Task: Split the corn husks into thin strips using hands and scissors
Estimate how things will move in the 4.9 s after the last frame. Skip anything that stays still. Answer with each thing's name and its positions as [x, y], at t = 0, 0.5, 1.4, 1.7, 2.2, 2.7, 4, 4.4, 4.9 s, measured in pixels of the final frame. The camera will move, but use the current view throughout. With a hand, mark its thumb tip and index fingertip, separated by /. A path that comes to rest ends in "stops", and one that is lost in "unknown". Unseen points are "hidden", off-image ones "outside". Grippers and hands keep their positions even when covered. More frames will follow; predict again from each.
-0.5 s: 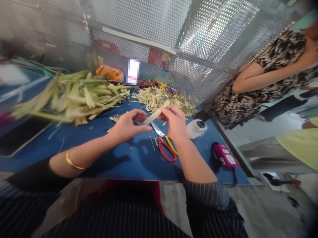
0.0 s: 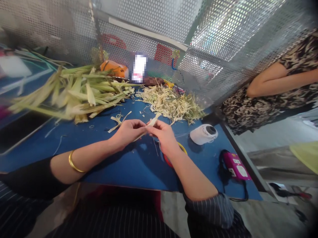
pale corn husk strip: [153, 122] [154, 125] [159, 118] [151, 130] [147, 124] [148, 122] [135, 134] [133, 134] [136, 125]
red and yellow handled scissors: [171, 152] [171, 152] [171, 152] [171, 152] [171, 152] [171, 152] [167, 143] [172, 144] [175, 122]
left hand: [152, 128]/[147, 131] [151, 132]/[148, 133] [144, 119]/[142, 119] [146, 121]/[146, 121] [141, 115]/[141, 112] [145, 116]/[144, 119] [145, 121]/[143, 123] [147, 123]/[145, 126] [145, 120]/[144, 122]
right hand: [148, 125]/[149, 126] [161, 118]/[161, 119] [187, 112]/[190, 110] [159, 122]/[156, 118] [151, 129]/[153, 132] [148, 127]/[151, 133] [176, 156]/[175, 145] [178, 153]/[177, 137] [171, 133]/[173, 120]

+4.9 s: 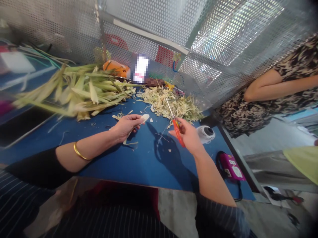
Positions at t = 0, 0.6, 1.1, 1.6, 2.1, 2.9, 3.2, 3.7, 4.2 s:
pale corn husk strip: [138, 124] [139, 123] [141, 125] [140, 133] [142, 132] [138, 118] [135, 114] [143, 112] [154, 136]
red and yellow handled scissors: [175, 123] [166, 139] [166, 138] [166, 133] [169, 136] stops
left hand: [147, 120]/[145, 122] [148, 120]/[146, 123] [149, 122]/[147, 125] [148, 123]/[146, 124] [148, 121]/[144, 122] [143, 116]/[141, 117] [137, 110]/[135, 111] [135, 105]/[132, 100] [154, 137]/[155, 138]
right hand: [171, 133]/[173, 121] [164, 147]/[161, 133] [162, 144]/[159, 134] [167, 139]/[170, 129] [155, 133]/[157, 127] [141, 130]/[144, 130] [145, 127]/[147, 130] [159, 121]/[159, 125] [159, 135]/[159, 138]

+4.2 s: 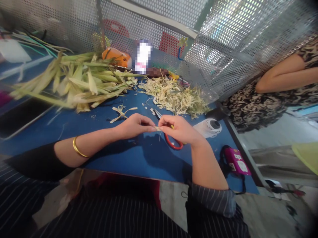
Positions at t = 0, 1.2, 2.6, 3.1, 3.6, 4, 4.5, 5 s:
pale corn husk strip: [157, 128] [142, 112] [140, 120] [146, 120] [145, 114] [150, 116] [151, 114] [153, 111]
red and yellow handled scissors: [167, 132] [172, 121] [168, 119] [171, 119] stops
left hand: [156, 129]/[157, 131] [146, 112]/[145, 114] [146, 110]/[143, 110] [145, 109]/[141, 108] [151, 117]/[148, 119] [153, 121]/[150, 123] stops
right hand: [162, 128]/[162, 131] [175, 127]/[172, 118] [171, 123]/[173, 117] [147, 127]/[148, 130] [156, 124]/[156, 120] [152, 128]/[149, 128] [153, 126]/[151, 127] [155, 124]/[156, 126]

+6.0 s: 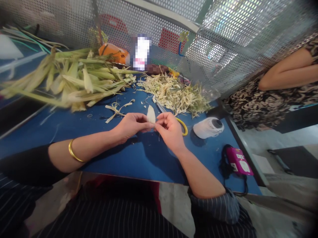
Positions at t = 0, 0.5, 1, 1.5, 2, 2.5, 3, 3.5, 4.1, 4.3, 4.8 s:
pale corn husk strip: [151, 116] [148, 116] [149, 118] [148, 115] [150, 115] [150, 112] [150, 109] [149, 111] [150, 114] [150, 114] [153, 113]
right hand: [154, 124]/[159, 119] [154, 126]/[151, 125] [154, 125]/[153, 126] [154, 124]/[155, 125] [155, 124]/[158, 120] [154, 124]/[158, 120] [157, 124]/[153, 123] [157, 123]/[154, 124] [157, 124]/[152, 125] [156, 124]/[153, 125] [156, 123]/[158, 123]

